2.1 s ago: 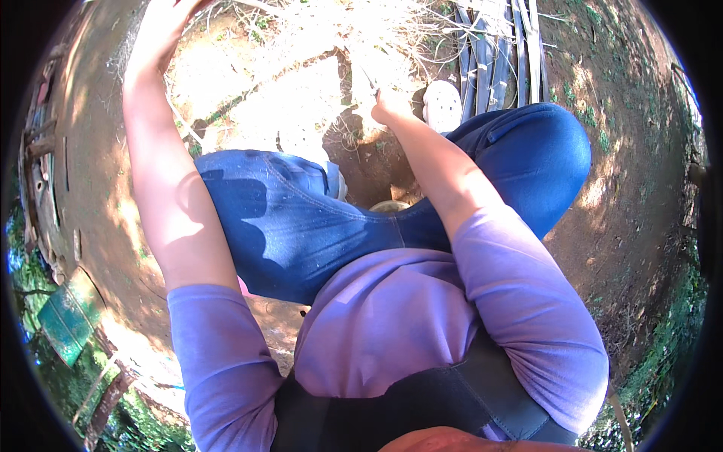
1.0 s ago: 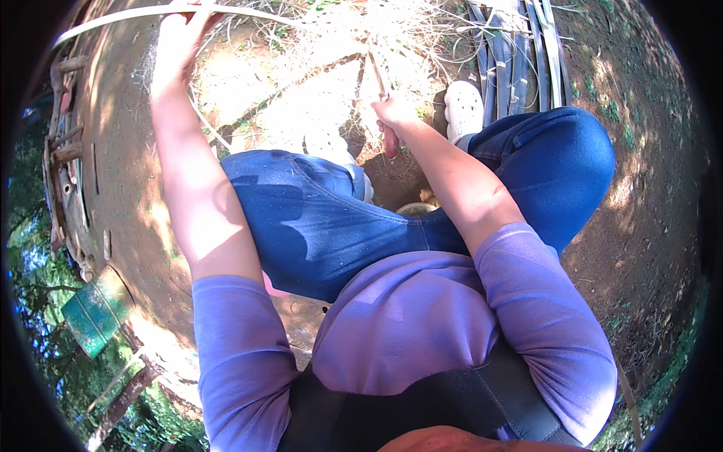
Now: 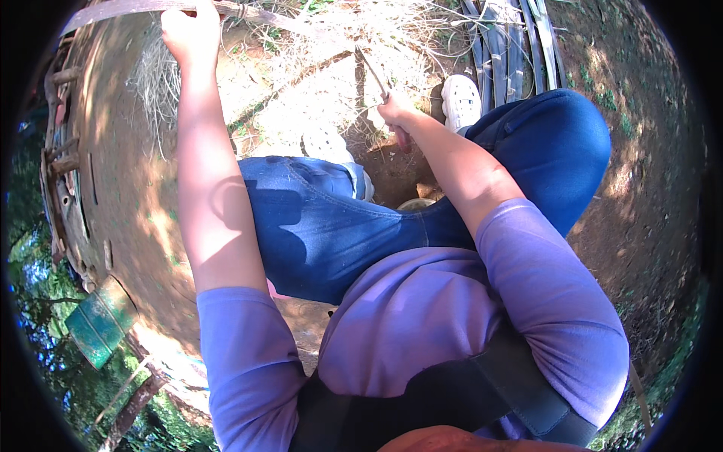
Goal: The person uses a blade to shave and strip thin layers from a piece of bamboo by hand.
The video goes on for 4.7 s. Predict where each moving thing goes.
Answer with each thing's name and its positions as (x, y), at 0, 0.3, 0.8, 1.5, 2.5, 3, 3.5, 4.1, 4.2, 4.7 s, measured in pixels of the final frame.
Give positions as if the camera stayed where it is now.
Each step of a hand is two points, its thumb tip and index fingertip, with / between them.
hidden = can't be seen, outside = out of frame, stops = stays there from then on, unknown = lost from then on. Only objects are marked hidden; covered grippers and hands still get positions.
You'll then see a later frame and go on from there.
bamboo strip with dark outer skin: (232, 9) (223, 13) (223, 15) (218, 19) (241, 20) (155, 43) (138, 67) (161, 55) (170, 57) (204, 35)
knife with reddish wooden handle: (382, 87) (353, 79) (358, 77) (340, 87) (344, 75) (373, 86) (340, 15) outside (348, 6) (310, 40)
left hand: outside outside (190, 3)/(190, 4) (191, 3)/(187, 8) (190, 3)/(184, 5) (79, 61)/(98, 29) (58, 115)/(81, 109) (75, 261)/(30, 150) unknown
right hand: (379, 106)/(382, 107) (351, 98)/(354, 107) (351, 100)/(353, 106) (343, 104)/(346, 102) (347, 99)/(347, 100) (374, 107)/(375, 103) (340, 45)/(344, 40) (363, 30)/(359, 14) (361, 38)/(357, 20) (357, 62)/(333, 30)

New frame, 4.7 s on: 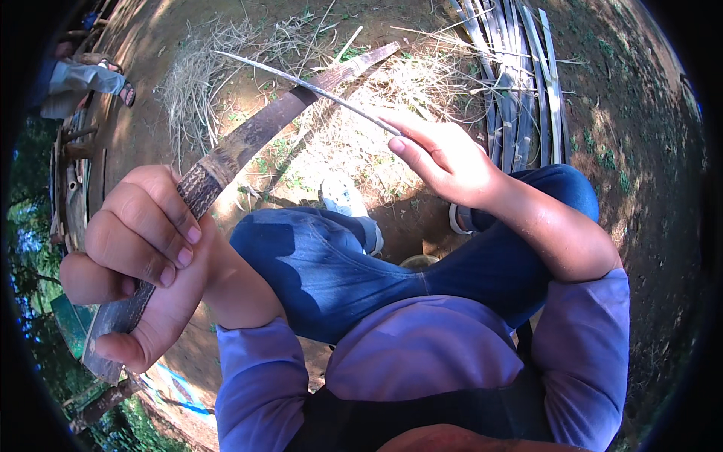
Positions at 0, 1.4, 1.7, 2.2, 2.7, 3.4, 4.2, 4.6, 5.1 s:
bamboo strip with dark outer skin: (288, 106) (269, 100) (256, 94) (234, 115) (257, 131) (235, 164) (220, 161) (245, 127) (250, 121)
knife with reddish wooden handle: (359, 112) (380, 99) (419, 93) (320, 145) (307, 211) (361, 125) (386, 89) (309, 248) (332, 155)
left hand: (116, 369)/(131, 290) (50, 300)/(107, 267) (45, 267)/(97, 245) unknown
right hand: (398, 142)/(380, 105) (411, 132)/(405, 112) (429, 115)/(426, 109) (390, 227)/(351, 151) (385, 271)/(338, 201) (411, 192)/(385, 129) (413, 138)/(397, 90) (398, 313)/(339, 227) (382, 231)/(345, 157)

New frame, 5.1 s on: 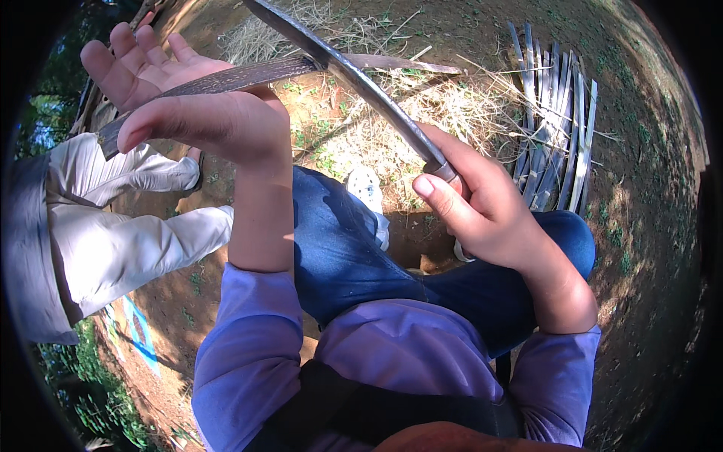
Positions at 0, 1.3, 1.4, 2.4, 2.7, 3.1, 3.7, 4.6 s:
bamboo strip with dark outer skin: (361, 61) (372, 53) (362, 53) (376, 59) (371, 61) (347, 55) (338, 60) (342, 71)
knife with reddish wooden handle: (398, 118) (475, 112) (479, 112) (378, 126) (317, 170) (492, 107) (455, 117) (412, 130)
left hand: (119, 181)/(91, 56) (114, 212)/(82, 64) (114, 204)/(86, 53) (108, 194)/(101, 51) (107, 206)/(80, 69) (99, 177)/(92, 55) (110, 184)/(118, 46) (78, 185)/(115, 95)
right hand: (419, 189)/(405, 125) (461, 136)/(464, 105) (476, 136)/(480, 109) (412, 199)/(388, 125) (404, 209)/(387, 126) (485, 122)/(485, 113) (454, 142)/(453, 122) (429, 168)/(429, 132)

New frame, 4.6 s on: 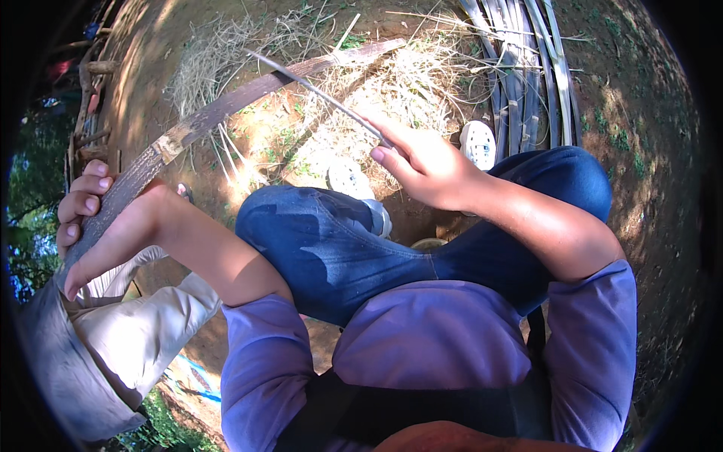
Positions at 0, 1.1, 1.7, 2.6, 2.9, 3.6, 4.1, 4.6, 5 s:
bamboo strip with dark outer skin: (254, 90) (166, 57) outside outside outside outside (179, 17) outside outside
knife with reddish wooden handle: (352, 115) (367, 122) (473, 34) outside outside outside (420, 34) (394, 49) (403, 53)
right hand: (385, 148)/(372, 108) (395, 146)/(381, 120) (486, 59)/(471, 49) (439, 1)/(426, 2) outside/(443, 1) (444, 3)/(436, 11) (410, 55)/(413, 54) (389, 77)/(394, 70) (396, 78)/(399, 80)

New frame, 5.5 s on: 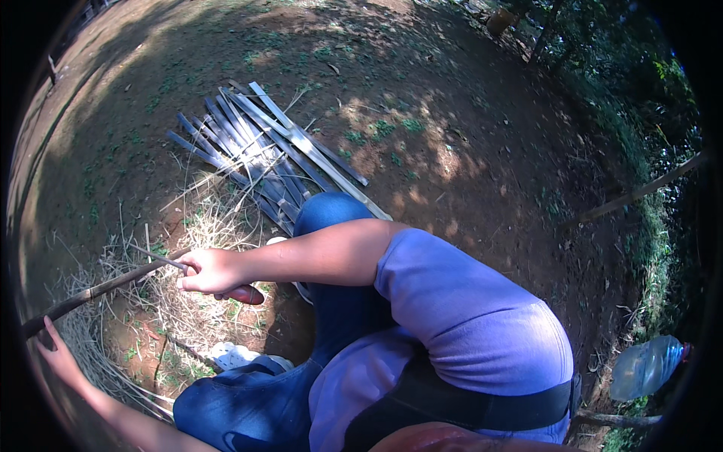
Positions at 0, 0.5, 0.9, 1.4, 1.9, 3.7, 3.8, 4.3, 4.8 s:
bamboo strip with dark outer skin: (85, 296) (93, 306) (99, 331) (106, 324) (113, 320) (121, 332) (124, 327) (123, 324) (120, 330)
knife with reddish wooden handle: (177, 264) (185, 269) (193, 269) (159, 323) (163, 339) (224, 308) (234, 301) (244, 299) (210, 315)
left hand: (47, 318)/(45, 324) (41, 317)/(53, 305) (50, 364)/(62, 344) (57, 344)/(72, 341) (63, 355)/(71, 329) unknown
right hand: (185, 286)/(195, 282) (196, 285)/(197, 278) (207, 289)/(208, 283) (184, 351)/(176, 335) (196, 357)/(174, 336) (237, 324)/(241, 319) (245, 316)/(246, 309) (251, 309)/(254, 307) (221, 325)/(228, 324)

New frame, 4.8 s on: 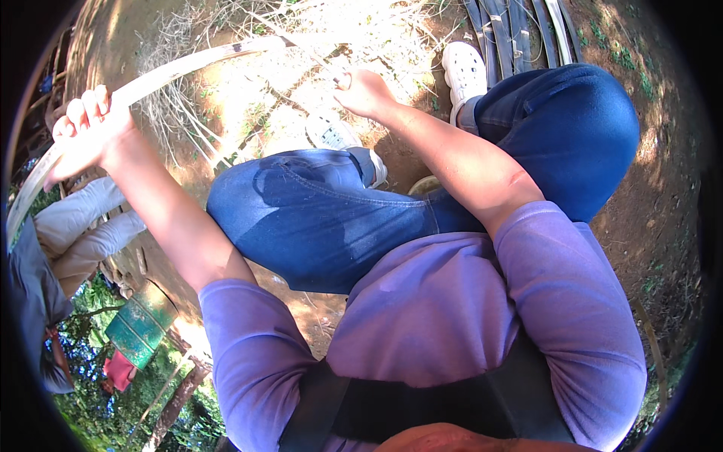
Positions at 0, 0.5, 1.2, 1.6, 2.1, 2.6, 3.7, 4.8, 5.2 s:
bamboo strip with dark outer skin: (192, 62) (193, 48) (189, 54) (191, 51) (189, 53) (190, 54) (193, 51) (196, 46) (195, 45)
knife with reddish wooden handle: (333, 73) (354, 74) (339, 69) (344, 67) (361, 70) (365, 76) (387, 75) stops
left hand: (49, 197)/(72, 134) (40, 193)/(67, 122) (41, 195)/(69, 128) (38, 193)/(68, 124) (40, 193)/(67, 124) (37, 192)/(66, 124) (33, 190)/(68, 127) (27, 173)/(65, 129) (31, 171)/(64, 132)
right hand: (341, 90)/(349, 93) (367, 95)/(373, 94) (359, 86)/(359, 90) (354, 88)/(357, 91) (360, 95)/(365, 102) (360, 100)/(366, 104) (381, 94)/(385, 98) stops

